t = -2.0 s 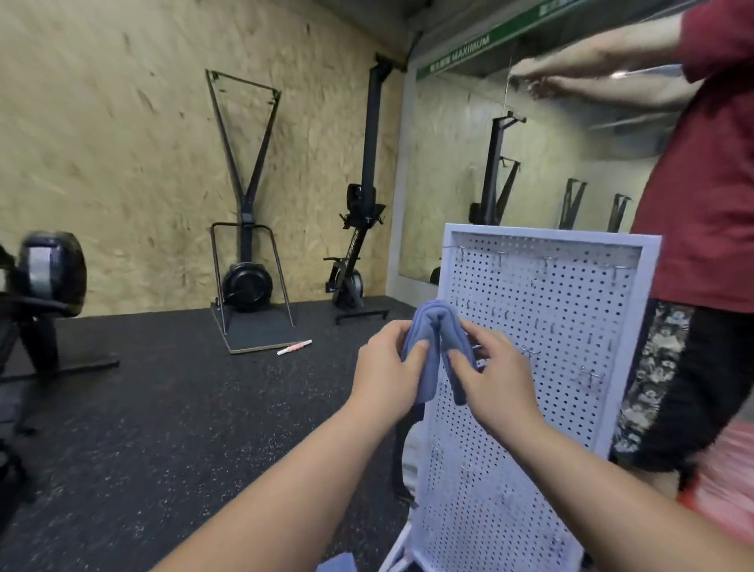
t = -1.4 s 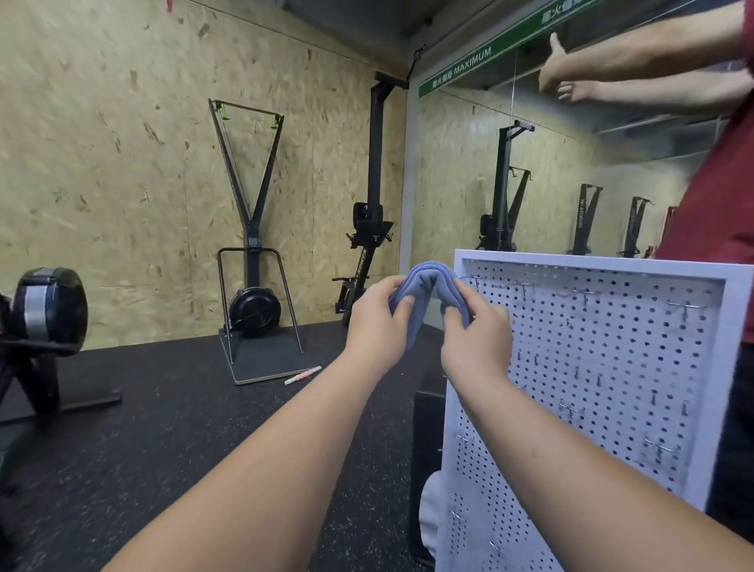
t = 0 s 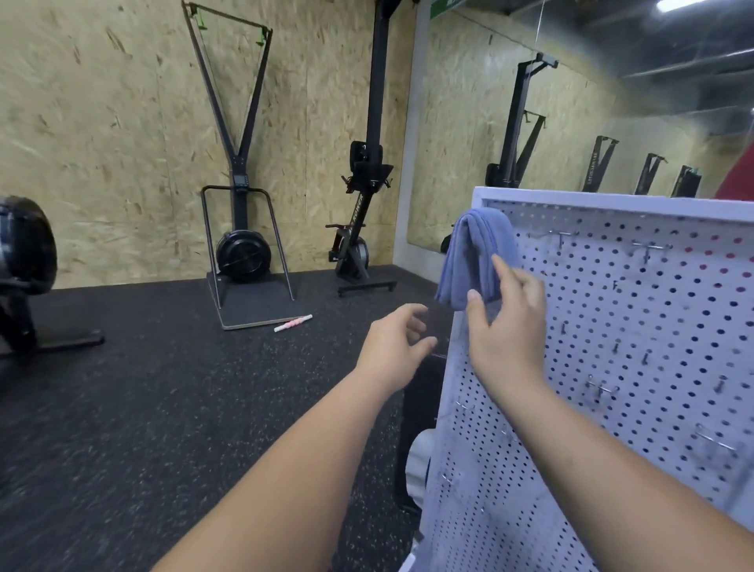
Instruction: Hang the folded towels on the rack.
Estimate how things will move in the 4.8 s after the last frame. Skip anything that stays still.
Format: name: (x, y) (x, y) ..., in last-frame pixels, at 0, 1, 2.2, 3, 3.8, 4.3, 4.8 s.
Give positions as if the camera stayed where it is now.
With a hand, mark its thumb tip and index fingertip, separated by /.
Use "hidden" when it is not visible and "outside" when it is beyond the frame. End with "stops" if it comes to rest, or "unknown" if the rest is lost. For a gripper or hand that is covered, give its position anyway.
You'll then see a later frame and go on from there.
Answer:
folded blue towel: outside outside outside outside (421, 464) (480, 293) (501, 246)
left hand: (434, 340)/(428, 312) outside outside outside (410, 495)/(424, 466) (470, 320)/(489, 289) (488, 255)/(509, 234)
right hand: (477, 292)/(499, 260) outside outside outside/(346, 561) (441, 496)/(434, 449) (526, 337)/(534, 291) (547, 265)/(558, 224)

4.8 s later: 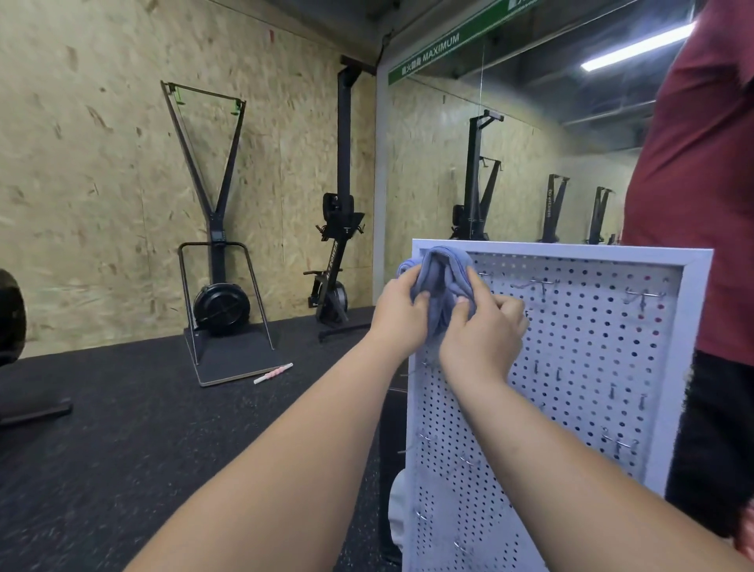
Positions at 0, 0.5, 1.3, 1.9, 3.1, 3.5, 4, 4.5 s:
folded blue towel: (444, 283) (465, 300) stops
left hand: (421, 293)/(437, 275) (447, 337)/(454, 314) (385, 445)/(383, 414) outside outside outside outside outside
right hand: (467, 298)/(472, 265) (479, 323)/(489, 299) (435, 397)/(456, 363) outside/(340, 557) outside outside outside outside/(330, 567)

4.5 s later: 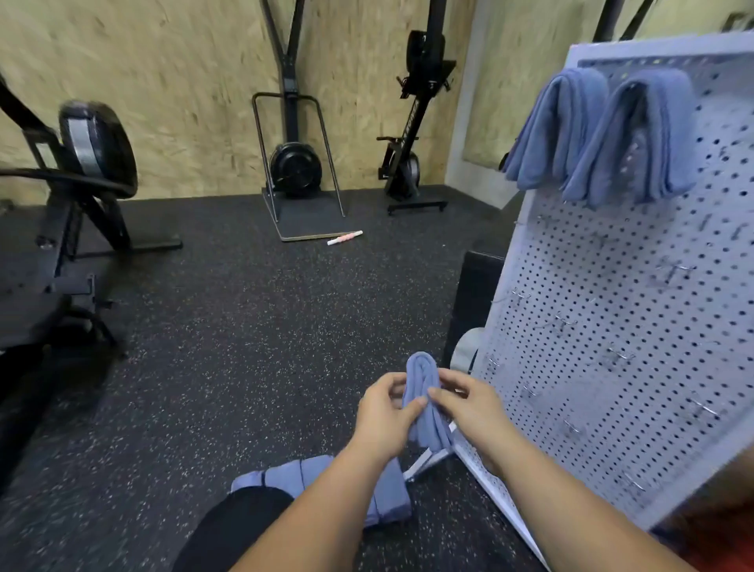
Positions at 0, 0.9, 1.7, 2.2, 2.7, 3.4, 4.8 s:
folded blue towel: (424, 399) outside outside outside (720, 165) stops
left hand: (422, 401)/(416, 382) (656, 188)/(697, 143) (687, 168)/(711, 156) (665, 227)/(693, 177) (488, 359)/(491, 328) (321, 497)/(315, 470) (313, 498)/(301, 487)
right hand: (433, 392)/(426, 374) (730, 209)/outside outside (741, 189)/outside (569, 302)/(600, 255) (376, 457)/(383, 429) (323, 473)/(328, 454)

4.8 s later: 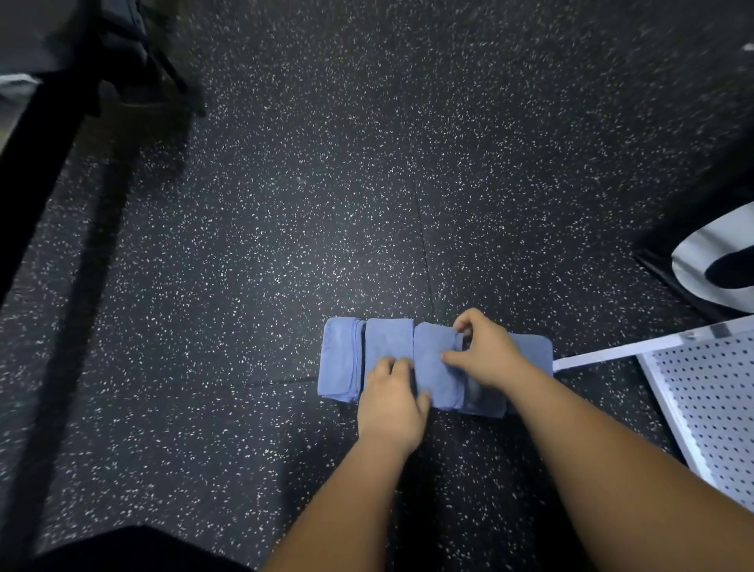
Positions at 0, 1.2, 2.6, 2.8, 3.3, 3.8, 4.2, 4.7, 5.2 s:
folded blue towel: (438, 364) outside hidden hidden hidden hidden hidden hidden hidden
left hand: (428, 389)/(412, 365) outside unknown
right hand: (445, 358)/(456, 334) outside unknown

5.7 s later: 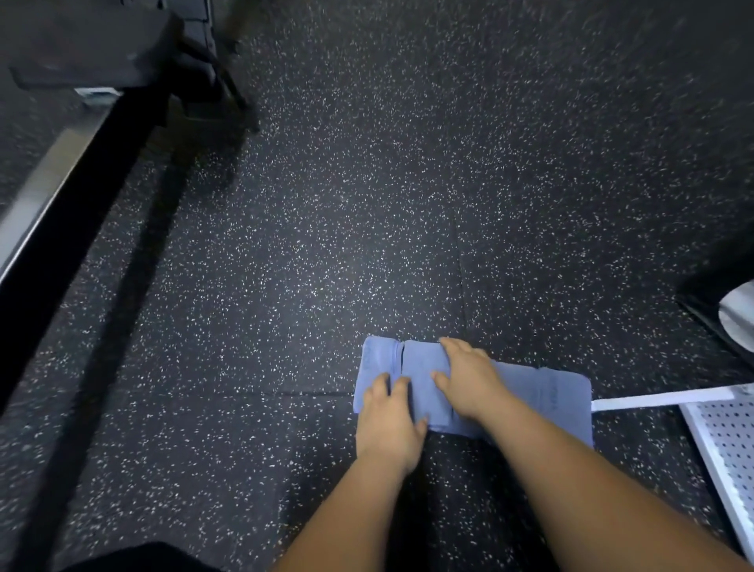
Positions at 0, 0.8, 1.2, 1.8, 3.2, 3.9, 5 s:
folded blue towel: (425, 381) (454, 406) (563, 419) outside hidden hidden outside
left hand: (425, 415)/(409, 383) (440, 398)/(425, 396) (550, 415)/(537, 384) outside unknown
right hand: (434, 371)/(445, 335) (465, 397)/(481, 375) (569, 421)/(596, 385) outside unknown

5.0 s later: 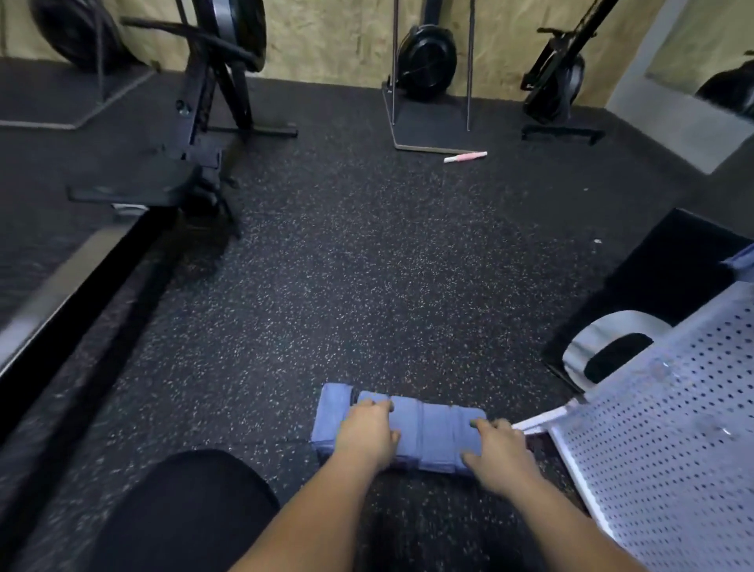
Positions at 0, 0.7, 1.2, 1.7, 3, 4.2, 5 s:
folded blue towel: (331, 413) (331, 413) (332, 405) (337, 409) (521, 440) outside outside
left hand: (397, 429)/(390, 407) (342, 427)/(327, 406) (340, 433)/(328, 414) (332, 422)/(326, 421) (510, 424)/(504, 409) outside outside
right hand: (460, 447)/(474, 417) (360, 419)/(367, 390) (343, 408)/(348, 378) (339, 413)/(347, 394) (528, 433)/(526, 400) outside outside

